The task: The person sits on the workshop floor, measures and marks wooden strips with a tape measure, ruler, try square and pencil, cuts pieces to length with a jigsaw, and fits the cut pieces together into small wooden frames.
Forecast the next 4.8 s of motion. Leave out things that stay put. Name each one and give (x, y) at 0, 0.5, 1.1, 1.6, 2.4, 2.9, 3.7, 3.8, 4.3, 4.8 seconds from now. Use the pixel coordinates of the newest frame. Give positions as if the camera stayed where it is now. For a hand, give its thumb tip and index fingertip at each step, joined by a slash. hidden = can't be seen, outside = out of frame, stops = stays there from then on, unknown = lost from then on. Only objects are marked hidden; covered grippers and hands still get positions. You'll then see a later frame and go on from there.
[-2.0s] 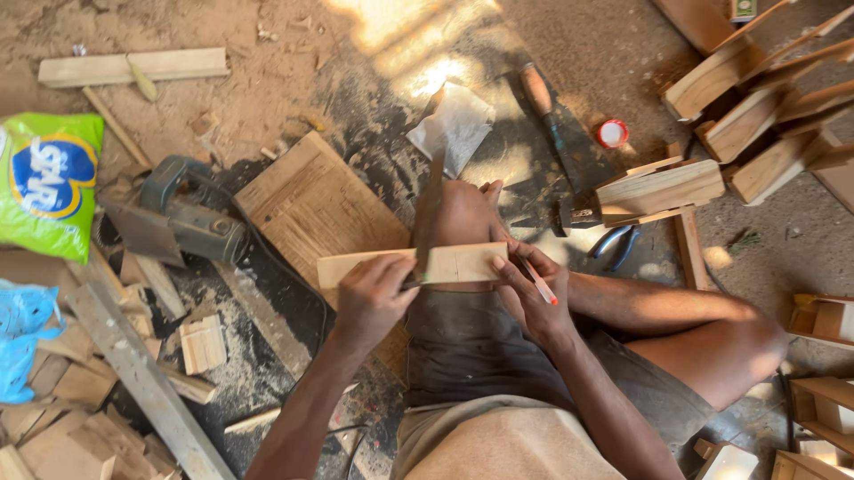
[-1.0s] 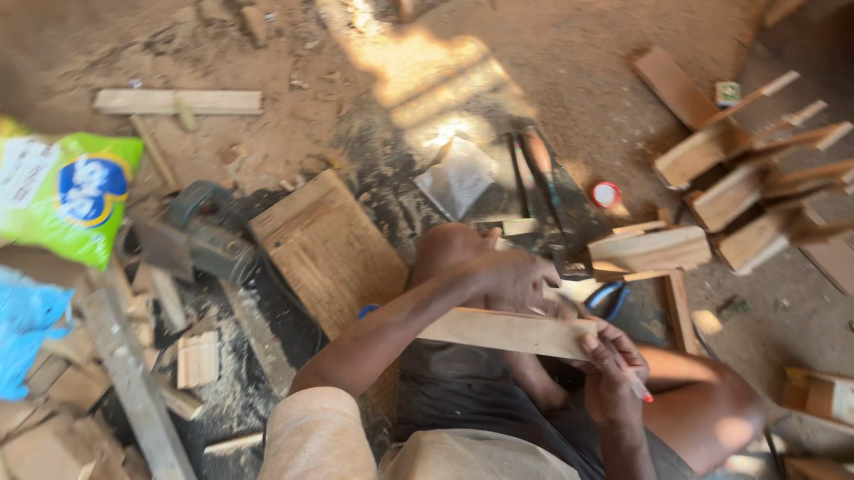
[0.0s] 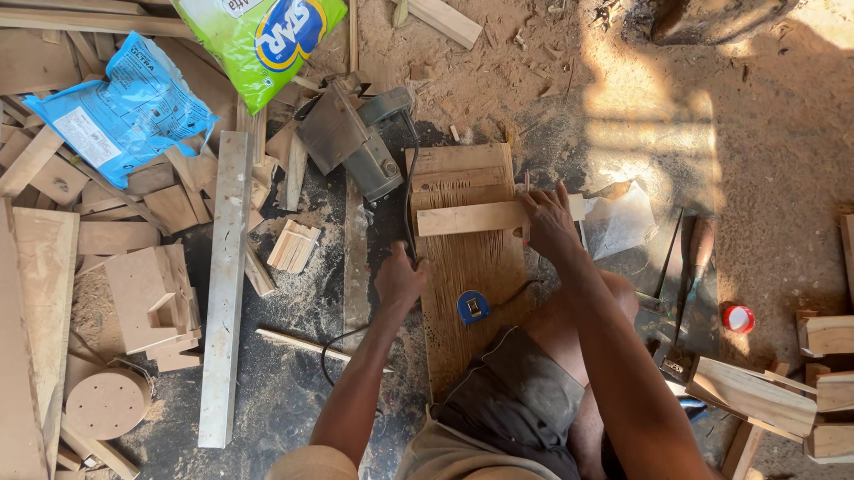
long pale wooden strip: (496, 215) (473, 213) (473, 213) (473, 213) (473, 213) (473, 213) (441, 203) (435, 200) (409, 202) (401, 201)
red-tipped pencil: (578, 229) (582, 216) (586, 201) stops
grey-blue power saw: (352, 135) (352, 135) (347, 135) (352, 195) (539, 284) (600, 300) (491, 260) (486, 255) (456, 237) (450, 241)
left hand: (426, 262)/(402, 245) (385, 232)/(372, 226) (382, 111)/(380, 77) (347, 196)/(344, 168) (424, 279)/(418, 249) (521, 286)/(525, 266) (387, 205)/(380, 192) (386, 199)/(379, 187) stops
right hand: (513, 234)/(513, 196) (579, 217)/(575, 197) (541, 232)/(547, 205) (547, 275)/(549, 239) (594, 305)/(595, 277) (673, 336)/(663, 297) (511, 264)/(520, 245) (504, 253)/(514, 242) (470, 246)/(474, 240) (452, 231)/(459, 238)

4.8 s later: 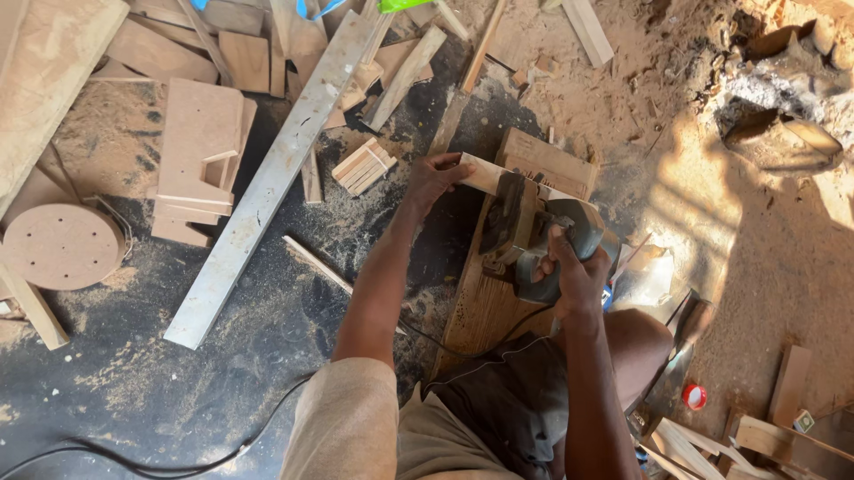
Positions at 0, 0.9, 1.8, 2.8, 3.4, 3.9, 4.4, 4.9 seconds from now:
grey-blue power saw: (540, 236) (531, 229) (532, 229) (531, 229) (531, 227) (531, 224) stops

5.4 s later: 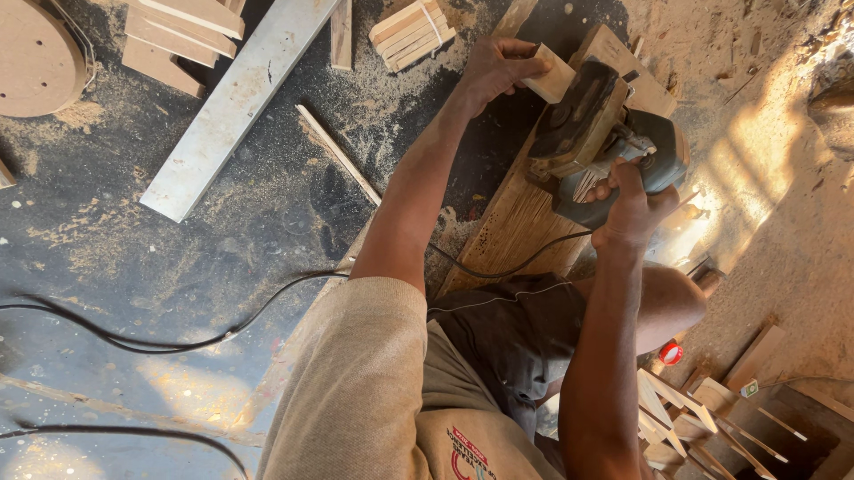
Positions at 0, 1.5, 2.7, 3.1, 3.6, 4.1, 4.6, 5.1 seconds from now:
long pale wooden strip: (558, 77) hidden hidden hidden hidden hidden (609, 132) (609, 132)
short pale wooden block: hidden (552, 73) (547, 75) (544, 73) (462, 112) (425, 148) stops
grey-blue power saw: (603, 140) (609, 129) (622, 124) (631, 120) (637, 117) (610, 62) outside outside
left hand: (556, 61)/(543, 45) (557, 62)/(546, 44) (553, 60)/(542, 47) (554, 57)/(540, 41) (453, 92)/(452, 61) (414, 127)/(407, 122) (413, 125)/(409, 124) (412, 124)/(407, 114)
right hand: (620, 162)/(625, 170) (627, 153)/(629, 158) (632, 140)/(629, 145) (630, 132)/(630, 135) (634, 129)/(672, 113) (640, 70)/(644, 75) outside outside

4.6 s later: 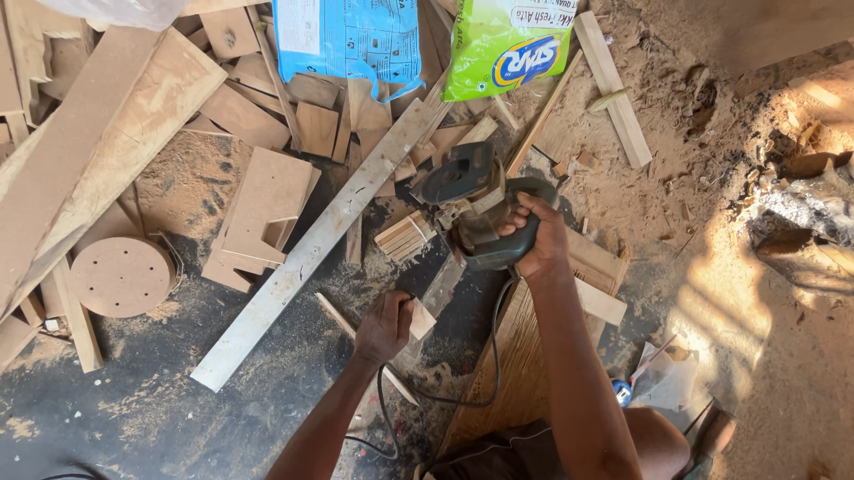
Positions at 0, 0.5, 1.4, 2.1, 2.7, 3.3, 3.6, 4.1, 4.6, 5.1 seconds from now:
short pale wooden block: (418, 319) (418, 318) (495, 350) (633, 472) outside outside outside outside outside outside
grey-blue power saw: (483, 207) (512, 189) stops
left hand: (409, 302)/(406, 301) (408, 302)/(403, 294) (478, 344)/(479, 319) (622, 477)/(642, 470) outside outside outside outside outside outside
right hand: (525, 195)/(530, 200) (579, 175)/(565, 176) (564, 390)/(570, 345) (660, 472)/(639, 454) outside outside outside outside outside outside

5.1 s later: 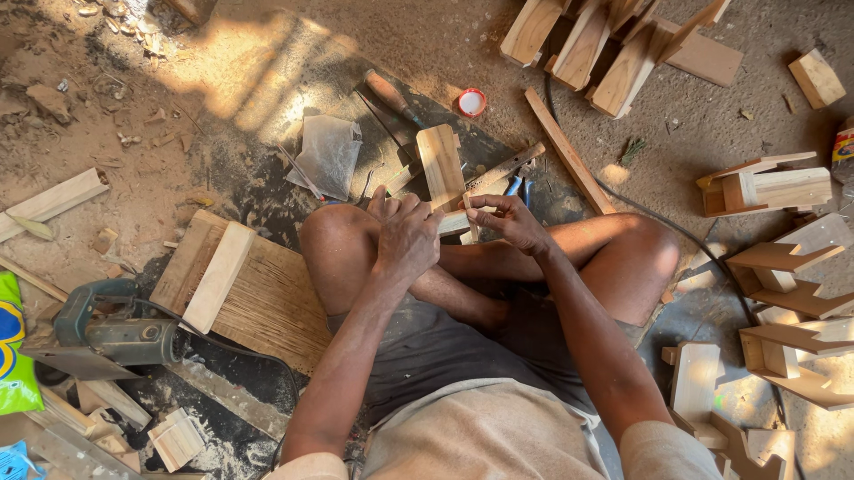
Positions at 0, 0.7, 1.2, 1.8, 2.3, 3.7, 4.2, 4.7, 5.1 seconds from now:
short pale wooden block: (452, 221) (457, 215) (461, 211) (509, 199) hidden hidden hidden hidden hidden
small wooden frame with notched sides: (446, 180) (451, 176) (453, 178) (507, 170) (710, 122) (706, 137) stops
small wooden frame with tall notched sides: (640, 64) (640, 64) (640, 64) (640, 64) (640, 64) (649, 52) (628, 58) (503, 191) (500, 185)
left hand: (430, 230)/(438, 218) (446, 205)/(439, 202) (445, 212)/(430, 189) (460, 207)/(453, 198) (441, 228)/(432, 215) (454, 220)/(443, 207) (460, 218)/(446, 203) (483, 231)/(481, 209) (474, 228)/(471, 212)
right hand: (469, 214)/(461, 208) (475, 227)/(471, 207) (483, 220)/(474, 205) (548, 207)/(537, 196) (728, 152)/(718, 139) (591, 94)/(627, 93) (605, 145)/(592, 109) (525, 254)/(492, 223) (545, 220)/(513, 187)

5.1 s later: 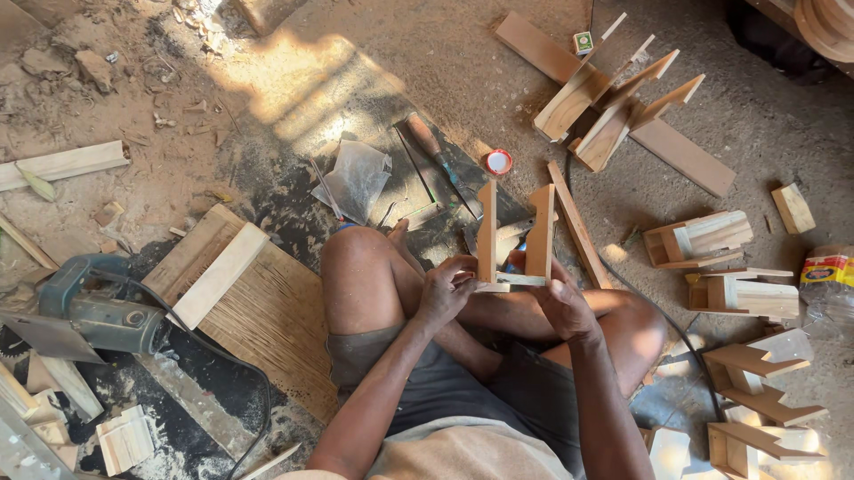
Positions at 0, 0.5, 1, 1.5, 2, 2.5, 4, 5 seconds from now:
blue and white tape measure: (344, 227) (347, 224) (350, 220) (355, 215) (482, 257) (500, 276) (426, 285) (425, 286)
small wooden frame with tall notched sides: (515, 247) (508, 255) (503, 252) (509, 249) (511, 258) (507, 249) (500, 266) (500, 265)
left hand: (479, 280)/(479, 265) (348, 206)/(346, 202) (364, 235)/(363, 221) (355, 216)/(358, 192) (479, 260)/(475, 235) (511, 293)/(509, 266) (438, 282)/(427, 276) (439, 282)/(432, 273)
right hand: (553, 289)/(526, 251) (527, 272)/(515, 265) (523, 268)/(510, 260) (526, 264)/(547, 233) (522, 270)/(507, 258) (521, 270)/(505, 280) (485, 316)/(530, 244) (486, 317)/(535, 244)

